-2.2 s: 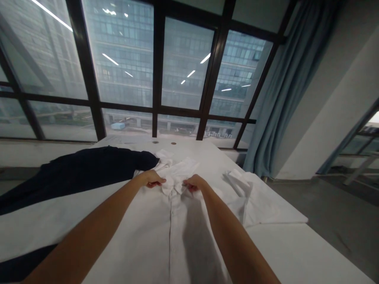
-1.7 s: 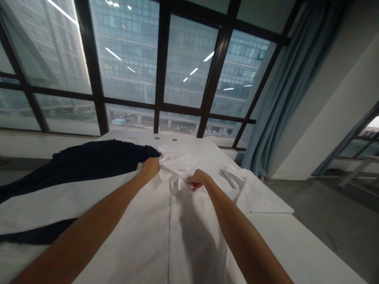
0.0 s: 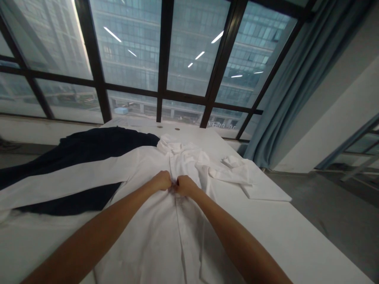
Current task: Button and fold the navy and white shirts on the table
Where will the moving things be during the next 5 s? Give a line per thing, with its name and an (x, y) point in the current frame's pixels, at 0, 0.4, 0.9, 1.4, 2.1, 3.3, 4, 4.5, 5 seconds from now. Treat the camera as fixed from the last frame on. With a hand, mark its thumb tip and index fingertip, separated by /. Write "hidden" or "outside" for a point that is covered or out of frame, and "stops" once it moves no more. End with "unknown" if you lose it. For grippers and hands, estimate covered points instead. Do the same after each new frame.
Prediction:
white long-sleeved button shirt: (171, 217) (175, 202) (176, 198) (172, 199) (173, 198) (175, 202) (173, 198) (174, 197) (173, 194)
left hand: (169, 184)/(169, 187) (177, 181)/(176, 188) (176, 184)/(177, 186) (174, 184)/(176, 187) (174, 181)/(174, 185) (174, 188)/(174, 190) (176, 181)/(175, 185) (170, 187)/(165, 192) (169, 175)/(167, 179)
right hand: (174, 186)/(177, 187) (178, 181)/(180, 185) (178, 181)/(179, 187) (178, 184)/(180, 186) (175, 185)/(176, 186) (179, 184)/(179, 187) (180, 182)/(181, 188) (186, 184)/(188, 188) (177, 176)/(177, 174)

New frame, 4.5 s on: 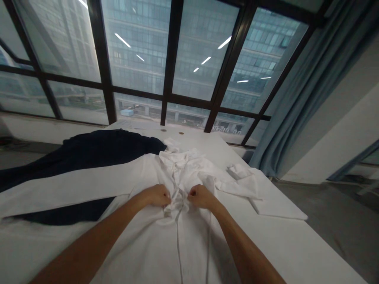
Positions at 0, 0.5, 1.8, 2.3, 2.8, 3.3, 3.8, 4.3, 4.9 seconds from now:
white long-sleeved button shirt: (176, 225) (175, 217) (178, 231) (78, 201) (102, 173) (60, 208) stops
white collared button shirt: (278, 204) (278, 204) (278, 204) (278, 204) (278, 204) (269, 207) (198, 234) outside outside
left hand: (171, 198)/(166, 203) (171, 183)/(169, 187) (148, 185)/(147, 176) unknown
right hand: (189, 194)/(190, 199) (179, 185)/(179, 182) (213, 182)/(219, 173) (210, 148)/(211, 148) (194, 158)/(197, 154) (235, 189)/(233, 193) (209, 189)/(209, 183) (196, 204)/(197, 198) (210, 224)/(204, 206)

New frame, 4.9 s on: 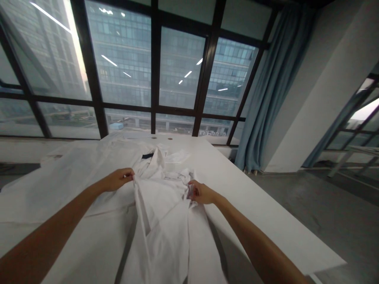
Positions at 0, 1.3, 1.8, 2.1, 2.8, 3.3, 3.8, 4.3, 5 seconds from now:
white collared button shirt: (169, 229) (158, 221) (160, 202) (156, 171) (151, 148) (157, 185) (164, 219) (163, 206) (163, 195)
right hand: (192, 199)/(188, 188) (201, 180)/(198, 177) (189, 182)/(186, 179) (187, 153)/(184, 157) (184, 158)/(176, 164) (168, 156)/(166, 146) (172, 195)/(175, 190) (170, 185)/(170, 190) (175, 187)/(174, 190)

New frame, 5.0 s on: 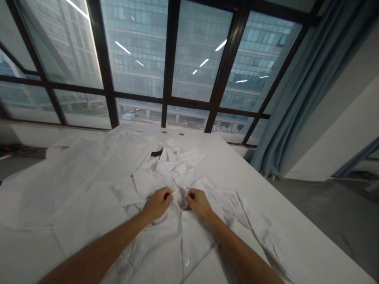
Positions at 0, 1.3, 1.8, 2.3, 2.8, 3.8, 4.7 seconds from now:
white collared button shirt: (181, 239) (182, 242) (180, 243) (92, 197) (111, 188) hidden (108, 200)
left hand: (171, 196)/(170, 200) (179, 198)/(178, 203) (142, 197)/(142, 191) (31, 88)/(33, 94) (124, 177)/(124, 166) (121, 185)/(126, 174) (195, 204)/(187, 210)
right hand: (188, 197)/(187, 201) (183, 196)/(183, 201) (224, 207)/(228, 205) (176, 141)/(182, 139) (161, 182)/(164, 173) unknown

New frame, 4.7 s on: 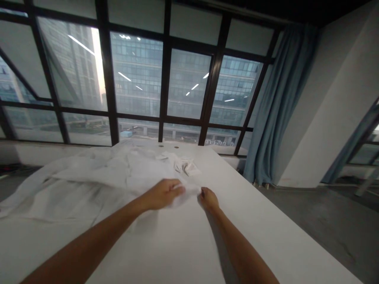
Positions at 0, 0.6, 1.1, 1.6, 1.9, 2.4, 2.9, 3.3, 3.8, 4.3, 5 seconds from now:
white collared button shirt: (118, 193) (140, 223) (138, 220) (118, 177) (102, 186) (102, 186) (100, 187) (125, 192) (148, 239) (178, 227) (176, 225)
left hand: (179, 184)/(176, 192) (111, 185)/(113, 184) (111, 191)/(110, 190) unknown
right hand: (201, 191)/(200, 191) (186, 184)/(182, 175) (174, 181)/(173, 177) (176, 148)/(180, 141) (178, 186)/(177, 187) (184, 203)/(184, 205) (184, 203)/(184, 205) (187, 198)/(184, 194) (192, 192)/(186, 191) (250, 180)/(252, 179) (199, 181)/(197, 182)

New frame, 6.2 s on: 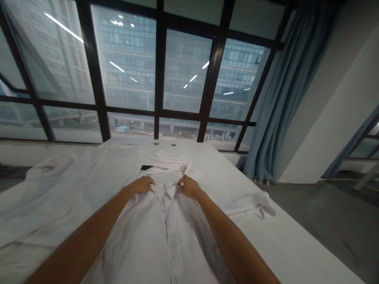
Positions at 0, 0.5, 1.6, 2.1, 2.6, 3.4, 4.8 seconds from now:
white collared button shirt: (168, 241) (167, 237) (169, 246) (169, 247) (169, 248) (169, 243) (167, 223)
left hand: (150, 186)/(155, 185) (152, 189)/(153, 181) (160, 184)/(159, 184) (160, 184)/(156, 187) (162, 183)/(161, 184) (165, 181)/(166, 179) (161, 180)/(158, 180)
right hand: (181, 187)/(178, 185) (182, 184)/(181, 185) (178, 186)/(178, 187) (179, 183)/(181, 185) (182, 179)/(182, 178) unknown

